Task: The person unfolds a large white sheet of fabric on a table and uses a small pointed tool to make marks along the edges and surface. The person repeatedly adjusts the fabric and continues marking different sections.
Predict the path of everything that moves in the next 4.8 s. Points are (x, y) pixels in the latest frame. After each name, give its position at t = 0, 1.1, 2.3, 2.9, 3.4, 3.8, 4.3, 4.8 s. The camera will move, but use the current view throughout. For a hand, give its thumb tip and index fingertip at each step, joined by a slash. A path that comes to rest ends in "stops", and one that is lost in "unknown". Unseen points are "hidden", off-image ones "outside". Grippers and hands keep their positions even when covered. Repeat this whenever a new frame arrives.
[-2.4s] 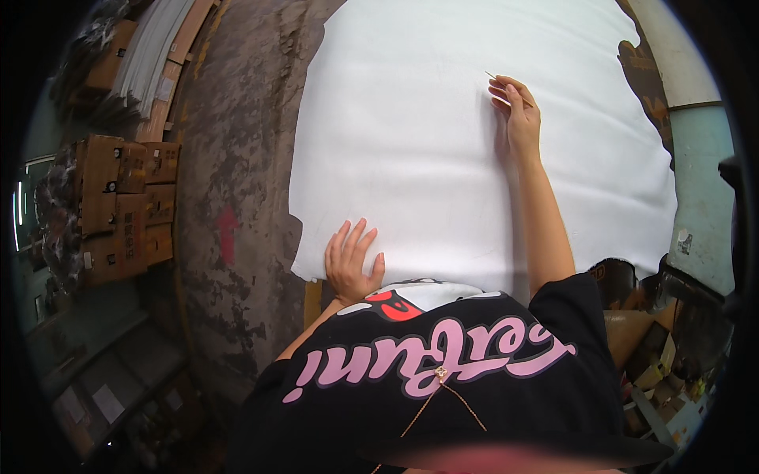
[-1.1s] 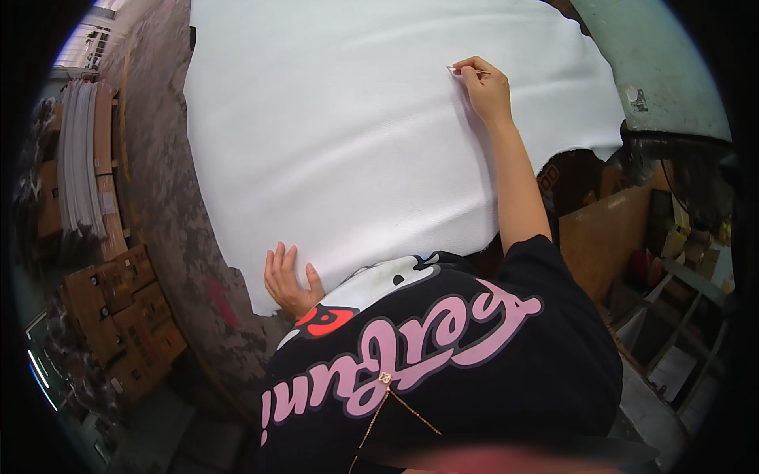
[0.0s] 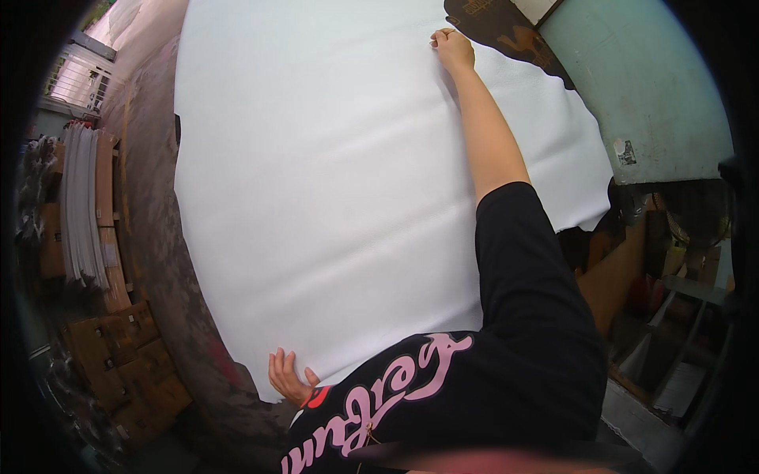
thin gold marking tool: (441, 37) (605, 167) (515, 270) (599, 215) (608, 175) (600, 215) (524, 169) (499, 146)
left hand: (304, 368)/(289, 354) (295, 361)/(281, 346) (297, 361)/(281, 346) (296, 362)/(280, 348) (297, 364)/(281, 350) (297, 364)/(281, 349) (291, 365)/(273, 351) (295, 378)/(314, 358)
right hand: (437, 33)/(434, 40) (605, 165)/(599, 164) (508, 270)/(508, 269) (593, 211)/(591, 211) (605, 171)/(601, 173) (595, 207)/(590, 213) (517, 163)/(508, 158) (488, 150)/(487, 135)

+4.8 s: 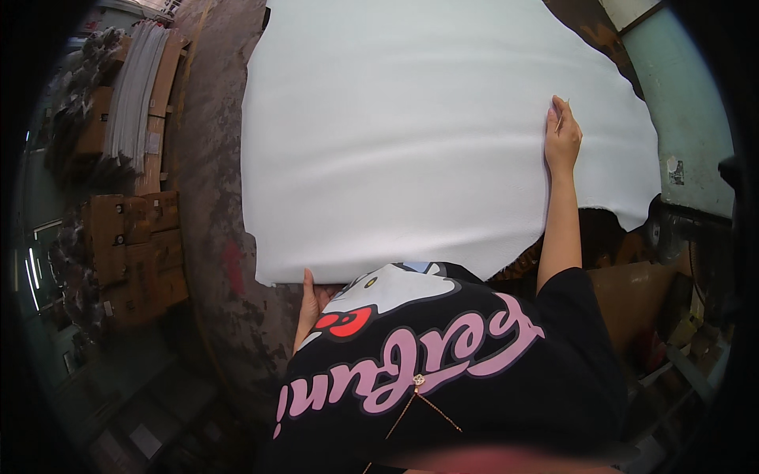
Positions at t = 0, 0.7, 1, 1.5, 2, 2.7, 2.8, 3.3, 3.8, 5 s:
large white sheet of fabric: (409, 89) (409, 89) (413, 18) (414, 28) (420, 127) (418, 87) stops
thin gold marking tool: (562, 113) (437, 225) (440, 231) (443, 233) (408, 311) (552, 195) (544, 197) (546, 202) (562, 163) (595, 107)
left hand: (299, 272)/(325, 262) (328, 265)/(338, 268) (321, 259)/(338, 258) (316, 262)/(333, 251) (310, 307)/(323, 304) (346, 245)/(333, 222) (354, 246)/(339, 222) (354, 252)/(337, 224) (350, 253)/(334, 227) (567, 236)/(568, 245)
right hand: (552, 111)/(554, 100) (430, 275)/(424, 229) (431, 272)/(429, 236) (428, 266)/(431, 234) (398, 329)/(401, 317) (552, 191)/(544, 175) (546, 193)/(539, 180) (542, 196)/(541, 190) (558, 156)/(553, 151) (593, 98)/(585, 100)

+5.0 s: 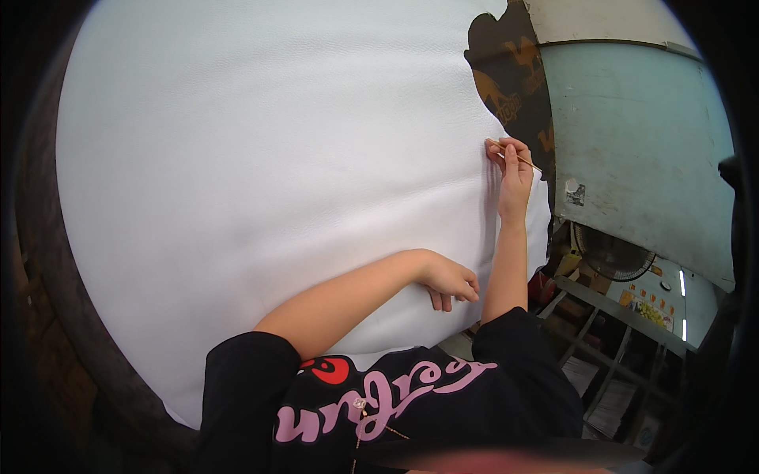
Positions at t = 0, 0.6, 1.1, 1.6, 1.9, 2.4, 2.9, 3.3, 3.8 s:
thin gold marking tool: (512, 155) (479, 95) (467, 84) (437, 8) outside (516, 24) outside outside outside
right hand: (513, 145)/(501, 144) (470, 86)/(456, 91) (460, 75)/(445, 80) (426, 1)/(415, 7) outside (516, 16)/(510, 20) outside outside outside

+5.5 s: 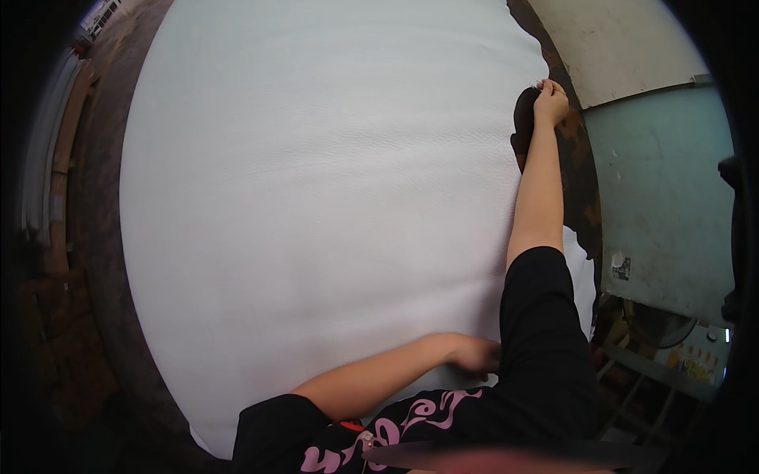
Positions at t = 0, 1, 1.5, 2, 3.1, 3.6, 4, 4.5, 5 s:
thin gold marking tool: (548, 87) (449, 73) (462, 71) (446, 84) (524, 122) (480, 114) (495, 112) (482, 82) (494, 118)
left hand: (501, 374)/(506, 363) (495, 376)/(510, 364) (487, 385)/(513, 365) (486, 381)/(509, 364) (496, 374)/(508, 367) stops
right hand: (547, 80)/(541, 83) (442, 61)/(425, 71) (449, 60)/(430, 66) (434, 72)/(423, 88) (521, 108)/(503, 116) (479, 104)/(460, 113) (493, 102)/(472, 115) (475, 73)/(462, 80) (493, 102)/(473, 116)

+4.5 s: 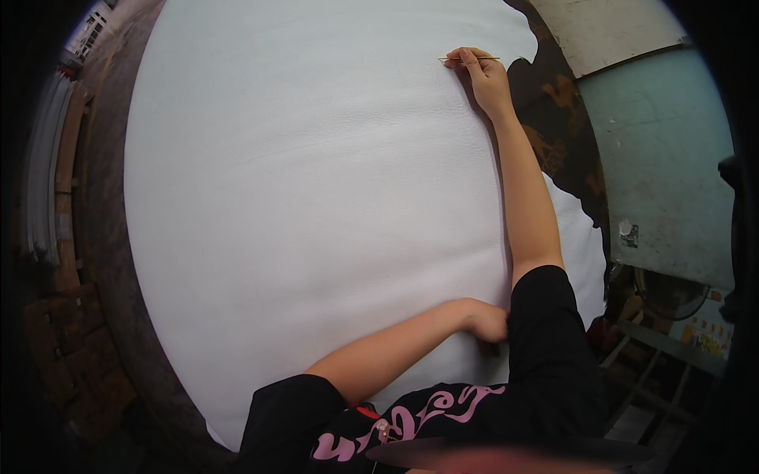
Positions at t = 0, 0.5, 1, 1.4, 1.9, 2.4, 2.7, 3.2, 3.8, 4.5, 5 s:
thin gold marking tool: (470, 58) (485, 91) (512, 121) (492, 69) (505, 67) (502, 71) (505, 72) (504, 73) (504, 95) (508, 95) (525, 120)
left hand: (511, 344)/(520, 337) (513, 349)/(523, 346) (515, 347)/(519, 346) (499, 351)/(509, 347) (500, 346)/(511, 343) (500, 351)/(510, 347) (501, 352)/(511, 346) (500, 351)/(508, 348) (500, 352)/(513, 351) (501, 352)/(510, 352) (508, 354)/(506, 357)
right hand: (462, 50)/(450, 59) (482, 76)/(464, 92) (509, 107)/(489, 121) (482, 64)/(472, 71) (495, 60)/(485, 66) (494, 62)/(483, 71) (498, 62)/(487, 71) (497, 64)/(487, 76) (493, 86)/(486, 101) (498, 85)/(493, 101) (520, 111)/(504, 109)

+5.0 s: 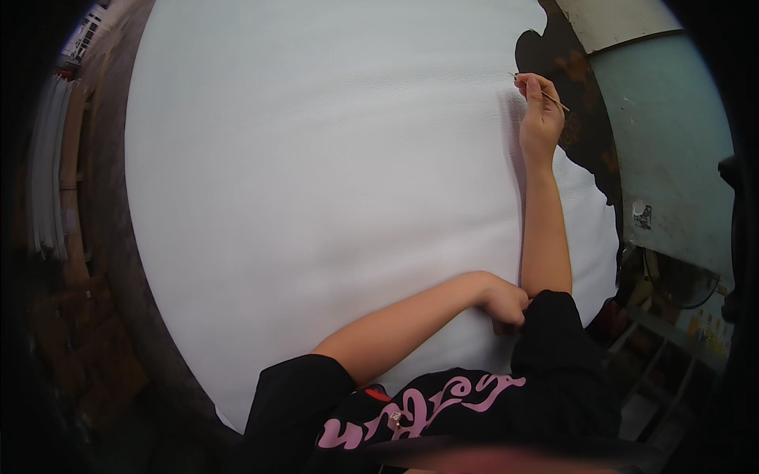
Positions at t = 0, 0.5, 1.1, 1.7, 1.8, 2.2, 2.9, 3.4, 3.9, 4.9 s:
thin gold marking tool: (540, 91) (492, 150) (564, 197) (554, 181) (529, 142) (559, 193) (597, 282) (602, 317) (598, 309) (599, 292)
left hand: (521, 331)/(519, 334) (527, 304)/(522, 313) (352, 86)/(340, 68) (356, 85)/(345, 69) (355, 85)/(345, 69) (351, 81)/(341, 66) (343, 77)/(329, 59) stops
right hand: (534, 82)/(518, 79) (487, 134)/(475, 114) (564, 190)/(549, 187) (553, 173)/(537, 168) (528, 137)/(511, 135) (557, 188)/(544, 185) (599, 273)/(590, 268) (606, 306)/(600, 299) (599, 299)/(598, 295) (594, 283)/(592, 279)

